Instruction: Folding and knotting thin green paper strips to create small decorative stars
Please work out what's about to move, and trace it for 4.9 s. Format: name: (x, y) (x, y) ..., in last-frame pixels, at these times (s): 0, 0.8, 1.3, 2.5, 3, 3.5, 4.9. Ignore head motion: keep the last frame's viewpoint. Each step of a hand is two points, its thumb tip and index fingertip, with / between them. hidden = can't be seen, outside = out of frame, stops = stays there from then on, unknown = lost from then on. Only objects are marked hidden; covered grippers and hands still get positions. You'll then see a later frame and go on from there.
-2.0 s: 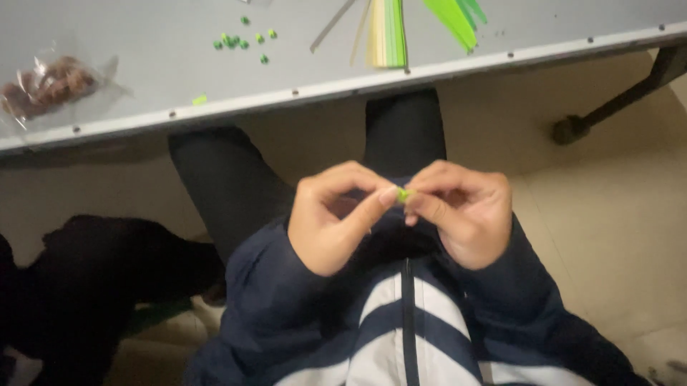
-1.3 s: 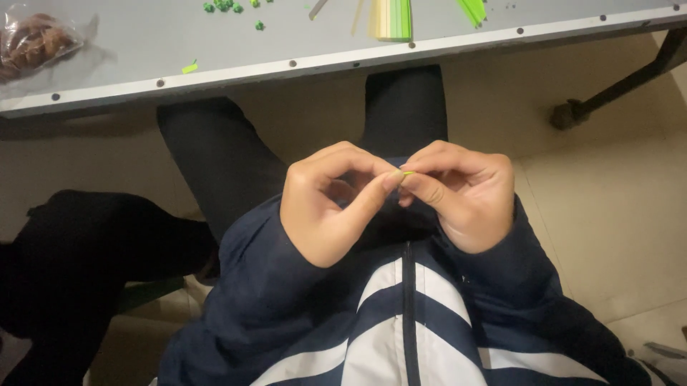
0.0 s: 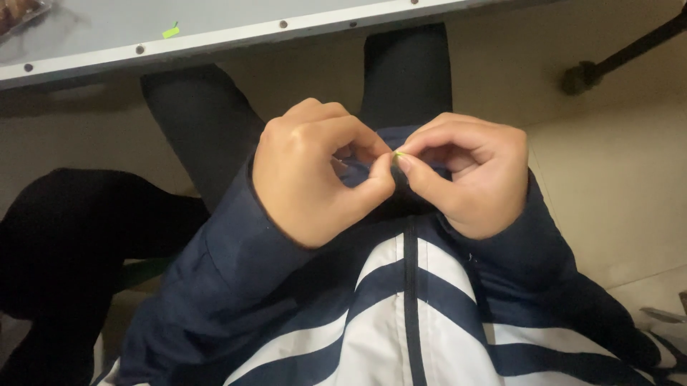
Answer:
lime green folded paper star: (398, 154) (398, 160) (399, 156) (324, 164) hidden hidden (375, 152)
left hand: (385, 159)/(381, 165) (387, 158)/(389, 162) (389, 152)/(393, 160) (319, 12)/(314, 13) outside outside (362, 161)/(359, 152)
right hand: (395, 157)/(400, 159) (398, 156)/(405, 163) (402, 151)/(406, 157) (298, 178)/(300, 171) unknown

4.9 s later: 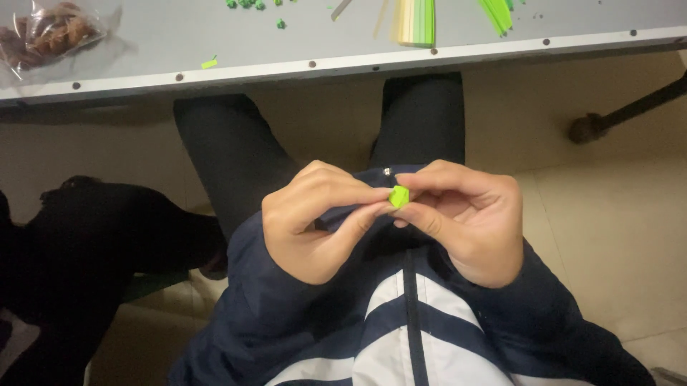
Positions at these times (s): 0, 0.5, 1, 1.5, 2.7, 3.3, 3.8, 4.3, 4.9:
lime green folded paper star: (399, 196) (397, 204) (390, 218) (388, 219) (389, 216) (385, 212) (384, 202) (391, 200) (399, 217)
left hand: (389, 204)/(387, 196) (388, 206)/(392, 206) (377, 213)/(380, 221) (369, 216)/(377, 226) (374, 216)/(382, 212) (381, 216)/(377, 213) (374, 203)/(380, 212) (376, 206)/(388, 207) (381, 221)/(379, 218)
right hand: (398, 212)/(400, 186) (392, 214)/(399, 196) (387, 221)/(394, 207) (385, 226)/(392, 211) (386, 227)/(389, 207) (377, 223)/(383, 203) (375, 209)/(390, 193) (389, 205)/(398, 192) (397, 225)/(406, 207)

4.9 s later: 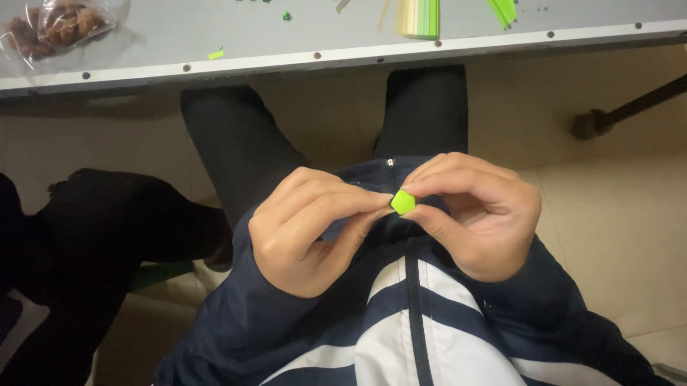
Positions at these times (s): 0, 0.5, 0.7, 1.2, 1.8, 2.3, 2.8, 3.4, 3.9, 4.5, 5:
lime green folded paper star: (403, 202) (403, 204) (404, 206) (404, 210) (402, 216) (405, 219) (404, 233) (413, 216) (414, 212) (411, 211) (409, 228)
left hand: (385, 205)/(384, 202) (385, 206)/(387, 206) (385, 206)/(388, 206) (386, 207)/(386, 210) (384, 211)/(386, 216) (389, 213)/(386, 216) (385, 223)/(389, 225) (397, 217)/(398, 217) (398, 210)/(395, 212) (397, 206)/(391, 214) (392, 216)/(395, 221)
right hand: (400, 210)/(410, 192) (403, 212)/(411, 195) (403, 215)/(411, 195) (403, 218)/(407, 199) (401, 228)/(403, 205) (401, 230)/(405, 209) (399, 248)/(399, 221) (406, 231)/(415, 204) (406, 230)/(414, 203) (397, 230)/(411, 204) (405, 234)/(402, 216)

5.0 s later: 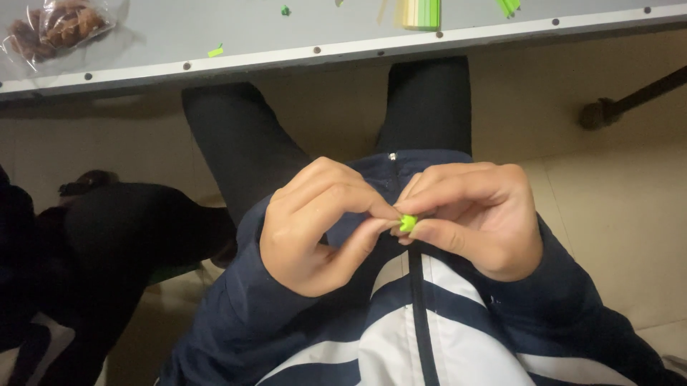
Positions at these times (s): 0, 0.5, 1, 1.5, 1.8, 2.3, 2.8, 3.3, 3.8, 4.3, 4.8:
lime green folded paper star: (408, 223) (411, 216) (411, 218) (411, 219) (410, 233) (412, 221) (410, 220) (411, 230) (406, 226) (406, 211) (344, 8)
left hand: (390, 211)/(393, 216) (399, 214)/(396, 214) (401, 213)/(396, 217) (401, 209)/(397, 220) (403, 220)/(400, 230) (403, 219)/(401, 220) (399, 212)/(398, 218) (401, 218)/(400, 226) (402, 224)/(396, 222) (385, 207)/(381, 201) (330, 42)/(320, 39)
right hand: (404, 229)/(401, 211) (417, 234)/(415, 209) (413, 239)/(415, 214) (409, 242)/(416, 215) (414, 249)/(406, 220) (415, 235)/(416, 211) (413, 234)/(415, 212) (407, 250)/(412, 218) (395, 247)/(411, 219) (384, 219)/(407, 206) (405, 85)/(416, 55)

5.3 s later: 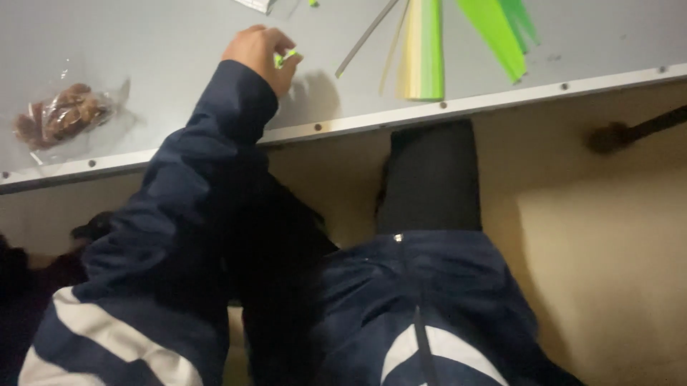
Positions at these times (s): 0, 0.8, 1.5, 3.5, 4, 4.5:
lime green folded paper star: (279, 61) (258, 71) stops
left hand: (299, 55)/(290, 50) (386, 42)/(380, 38) (358, 51)/(355, 51) (406, 75)/(407, 65) (417, 96)/(407, 72) (414, 98)/(409, 73)
right hand: (433, 90)/(438, 77) (515, 111)/(514, 100) (587, 116)/(578, 108) unknown

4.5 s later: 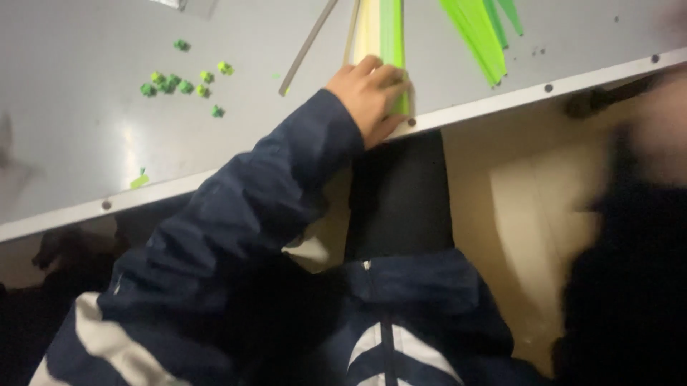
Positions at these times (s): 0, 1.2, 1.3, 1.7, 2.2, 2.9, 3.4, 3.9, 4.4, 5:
lime green paper strip: hidden (404, 46) (404, 46) (404, 47) (406, 31) (430, 4) (420, 5) (414, 3) outside outside
left hand: (407, 119)/(403, 85) (398, 119)/(408, 83) (398, 119)/(408, 82) (398, 119)/(408, 83) (399, 121)/(409, 83) (423, 78)/(435, 60) (427, 71)/(422, 69) (430, 70)/(424, 69) (449, 52)/(449, 52) (452, 53)/(448, 47)
right hand: (679, 37)/(609, 33) (417, 105)/(415, 93) (417, 105)/(414, 93) (416, 102)/(415, 92) (420, 97)/(419, 89) (445, 81)/(441, 74) (436, 96)/(449, 72) (438, 73)/(451, 60) (450, 54)/(459, 37) (446, 49)/(451, 33)

